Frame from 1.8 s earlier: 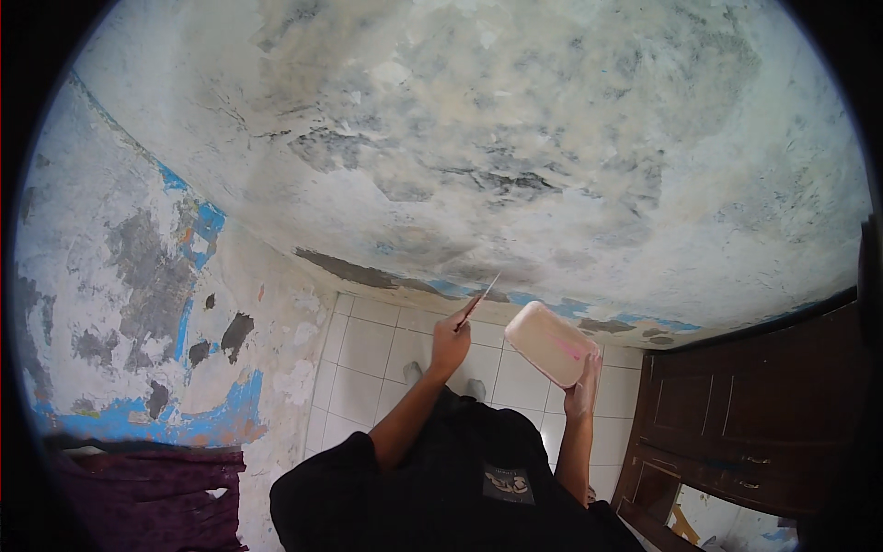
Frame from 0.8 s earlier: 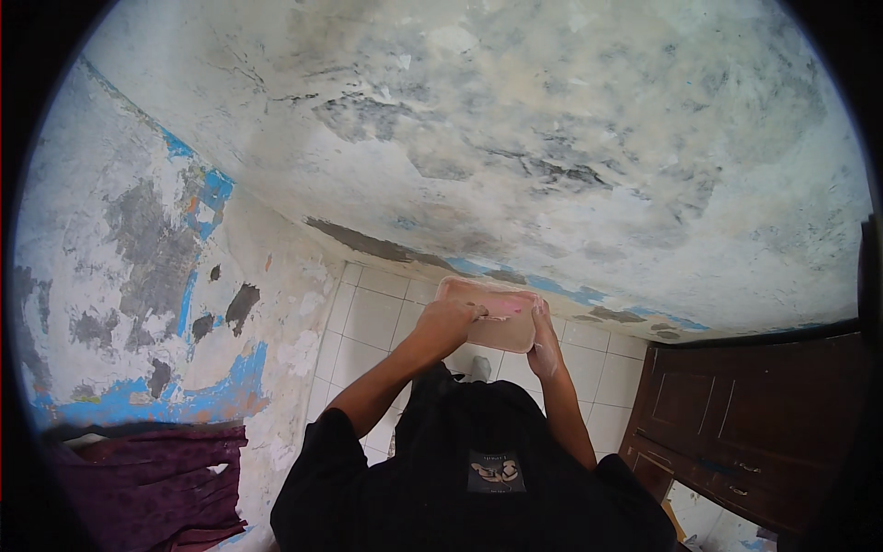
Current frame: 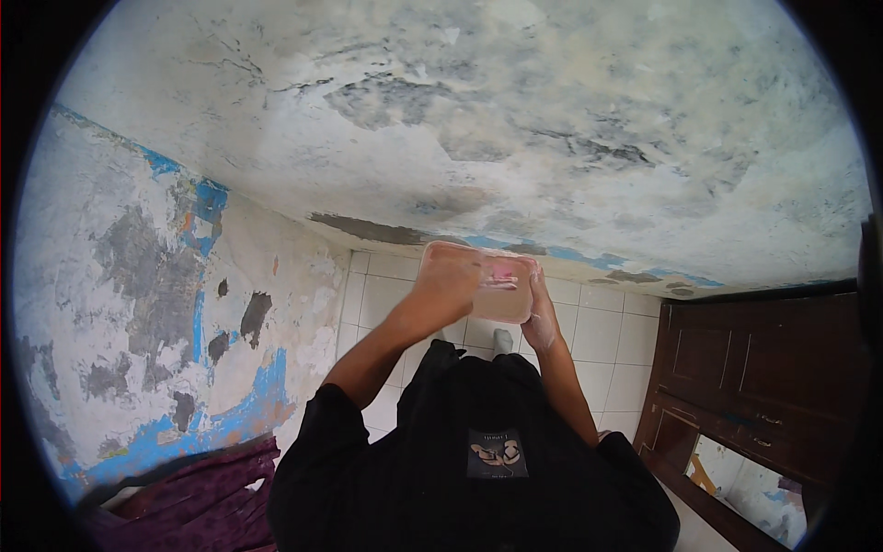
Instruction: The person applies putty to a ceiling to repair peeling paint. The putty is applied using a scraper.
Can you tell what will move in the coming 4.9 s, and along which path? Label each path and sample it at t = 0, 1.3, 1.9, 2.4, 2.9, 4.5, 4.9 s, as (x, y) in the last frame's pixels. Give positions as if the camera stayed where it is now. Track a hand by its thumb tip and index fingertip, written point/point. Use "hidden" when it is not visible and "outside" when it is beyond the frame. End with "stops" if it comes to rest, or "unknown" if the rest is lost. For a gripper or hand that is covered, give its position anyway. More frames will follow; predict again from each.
red plastic putty scraper: (494, 282) (461, 263) (414, 222) (419, 167) (386, 213) (454, 165) (401, 153)
pink rectangular putty tray: (481, 283) (450, 259) (476, 249) (539, 262) (566, 263) stops
left hand: (470, 289)/(481, 279) (434, 275)/(449, 267) (401, 230)/(409, 218) (436, 186)/(429, 162) (406, 218)/(391, 207) (459, 195)/(438, 170) (419, 182)/(410, 147)
right hand: (538, 269)/(514, 258) (507, 242)/(489, 234) (527, 245)/(510, 231) (589, 273)/(570, 256) (613, 269)/(595, 254) (618, 278)/(601, 262) (610, 273)/(593, 259)

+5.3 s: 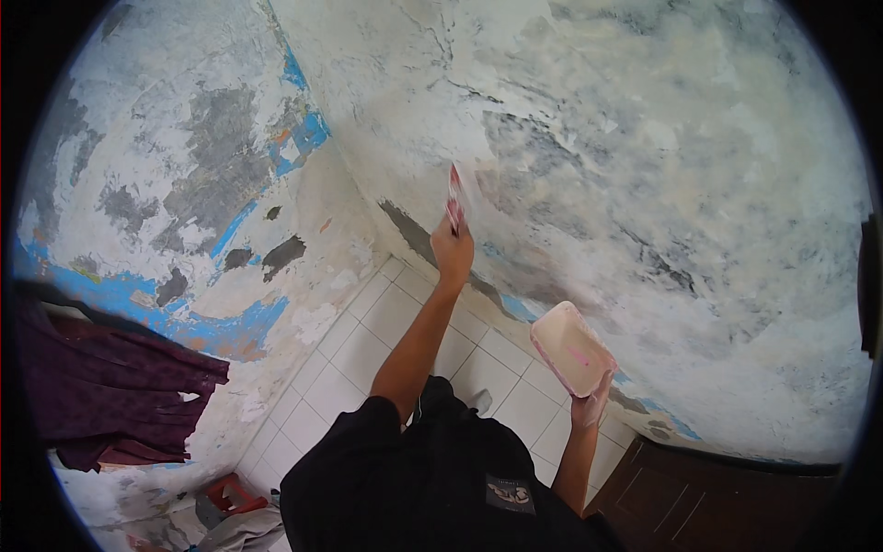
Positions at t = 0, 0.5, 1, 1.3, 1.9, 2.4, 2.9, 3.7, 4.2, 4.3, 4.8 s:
red plastic putty scraper: (457, 199) (514, 206) (478, 232) (470, 153) (523, 190) (470, 179) (547, 258) (481, 254) (546, 269) (544, 253) (521, 322)
pink rectangular putty tray: (571, 351) (569, 359) (554, 350) (552, 352) (556, 357) (559, 361) (558, 368) (595, 411) (601, 395) (603, 396) (587, 386)
left hand: (460, 225)/(457, 204) (501, 238)/(512, 199) (467, 260)/(477, 226) (467, 188)/(464, 147) (512, 215)/(528, 187) (474, 205)/(465, 172) (527, 282)/(551, 252) (493, 269)/(489, 252) (536, 290)/(547, 264) (535, 274)/(548, 252) (508, 336)/(521, 318)
right hand: (611, 372)/(601, 355) (604, 388)/(598, 367) (588, 383)/(583, 363) (585, 383)/(581, 363) unknown

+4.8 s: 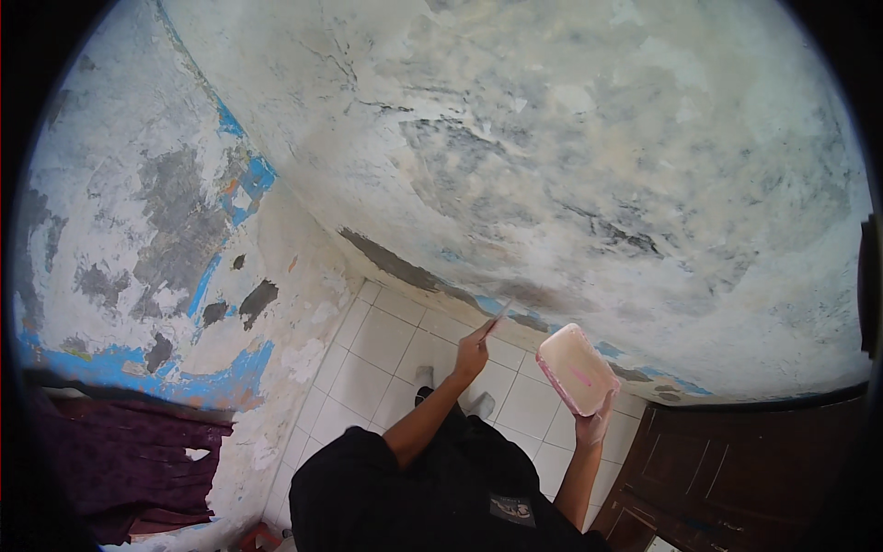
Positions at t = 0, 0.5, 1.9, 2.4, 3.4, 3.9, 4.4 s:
red plastic putty scraper: (497, 320) (474, 313) (479, 340) (469, 324) (452, 319) (466, 315) (452, 259)
pink rectangular putty tray: (577, 370) (513, 355) (471, 322) (469, 314) (466, 318) (484, 321) (526, 333)
left hand: (487, 337)/(496, 315) (459, 318)/(464, 319) (450, 335)/(473, 335) (437, 321)/(461, 318) (433, 324)/(454, 314) (441, 327)/(470, 312) (446, 278)/(456, 259)
right hand: (615, 388)/(604, 371) (561, 360)/(551, 345) (528, 331)/(517, 313) (528, 323)/(513, 305) (521, 324)/(504, 308) (531, 334)/(518, 320) (563, 357)/(558, 338)

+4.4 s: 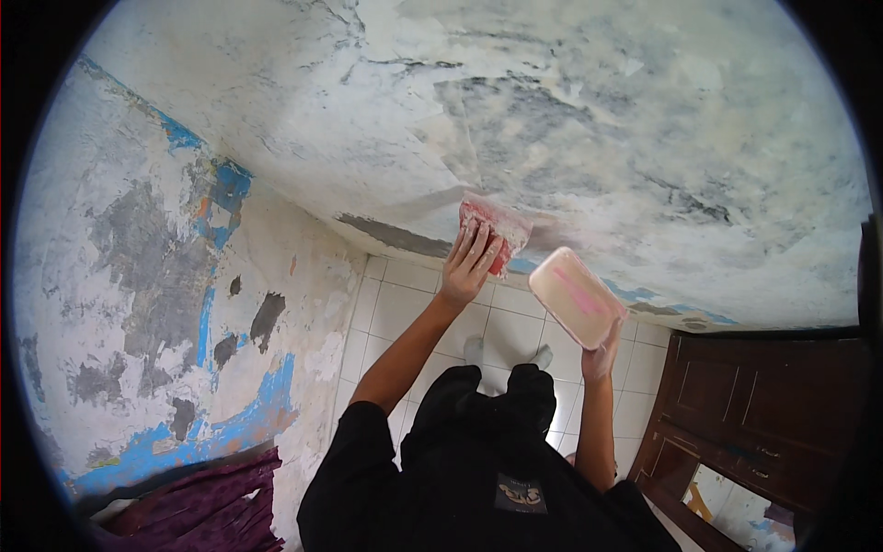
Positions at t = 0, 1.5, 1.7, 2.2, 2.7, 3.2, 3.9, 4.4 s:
red plastic putty scraper: (493, 235) (541, 232) (508, 233) (478, 260) (541, 227) (558, 231) (565, 215) (526, 208)
pink rectangular putty tray: (577, 298) hidden (614, 323) (596, 318) (616, 320) (648, 321) (651, 313) (663, 313)
left hand: (487, 257)/(498, 236) (547, 253)/(533, 223) (515, 260)/(505, 229) (481, 279)/(486, 253) (551, 247)/(536, 216) (565, 246)/(562, 219) (590, 230)/(557, 207) (540, 235)/(520, 216)

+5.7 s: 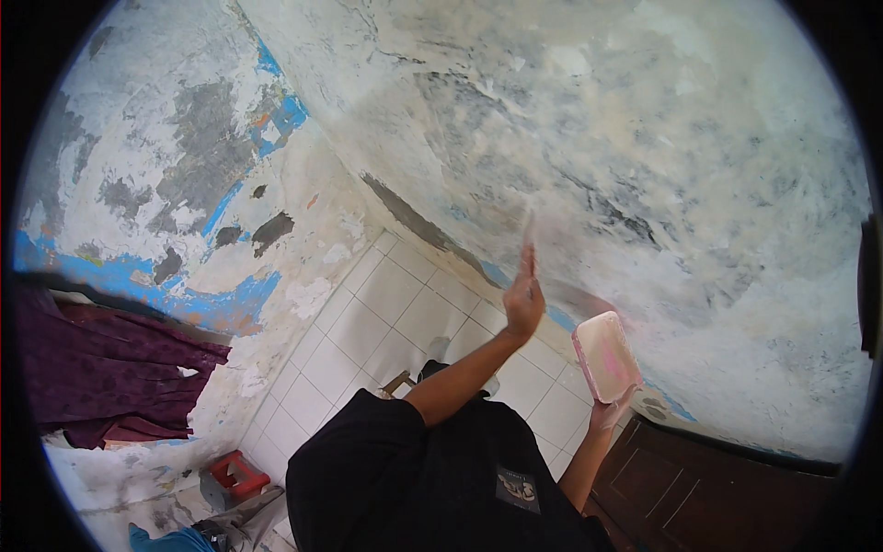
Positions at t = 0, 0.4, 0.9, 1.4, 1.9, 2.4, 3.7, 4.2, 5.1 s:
red plastic putty scraper: (530, 248) (549, 278) (544, 232) (565, 252) (527, 220) (543, 240) (536, 291) (534, 325) (499, 328)
pink rectangular putty tray: (606, 359) (605, 359) (591, 356) (600, 366) (599, 366) (609, 369) (571, 355) (532, 339) (494, 309)
left hand: (533, 281)/(527, 250) (537, 298)/(547, 276) (548, 258)/(541, 230) (566, 282)/(571, 248) (544, 244)/(535, 217) (545, 263)/(543, 232) (520, 303)/(526, 292) (513, 328)/(525, 322) (481, 319)/(492, 322)
right hand: (638, 387)/(631, 367) (637, 385)/(630, 366) (618, 384)/(616, 365) (633, 392)/(626, 372) (629, 395)/(622, 374) (636, 399)/(631, 378) (611, 381)/(598, 355) (577, 350)/(557, 332) (549, 316)/(530, 300)

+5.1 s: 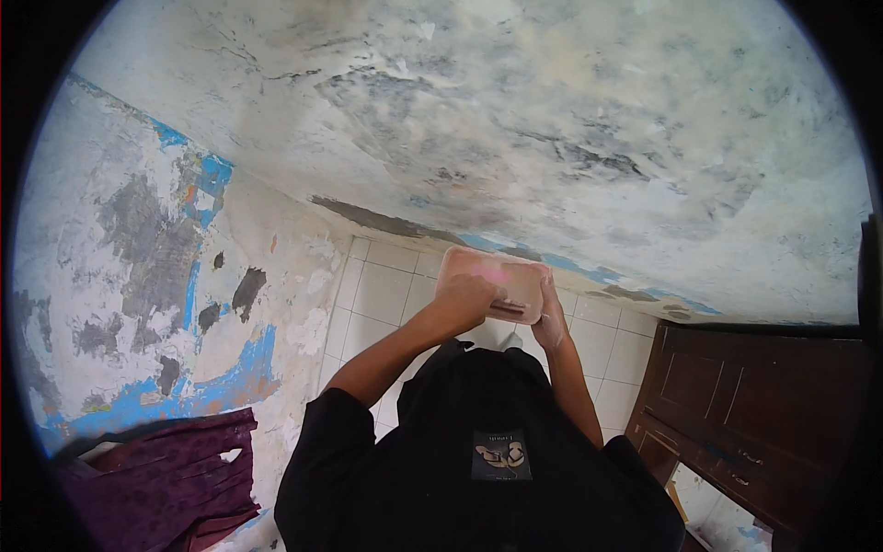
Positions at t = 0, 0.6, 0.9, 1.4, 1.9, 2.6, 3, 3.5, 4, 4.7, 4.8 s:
red plastic putty scraper: (505, 305) (491, 297) (494, 308) (495, 293) (488, 308) (475, 288) (441, 262) (374, 244) (399, 190) (385, 228) (381, 223)
pink rectangular putty tray: (493, 286) (486, 288) (482, 285) (479, 286) (470, 286) (476, 285) (468, 274) (454, 254) (506, 276) (490, 271) (485, 271)
left hand: (484, 303)/(496, 300) (477, 304)/(491, 300) (471, 305)/(489, 302) (474, 292)/(490, 286) (471, 306)/(489, 302) (459, 294)/(480, 282) (424, 270)/(433, 253) (368, 256)/(371, 237) (407, 208)/(409, 193) (399, 246)/(391, 230) (387, 232)/(379, 222)
right hand: (550, 273)/(525, 262) (542, 270)/(517, 263) (539, 268)/(516, 261) (538, 268)/(514, 262) (529, 267)/(506, 262) (532, 272)/(509, 265) (519, 265)/(501, 254) (506, 260)/(490, 245) (550, 291)/(540, 273) (535, 290)/(526, 270) (530, 284)/(518, 265)

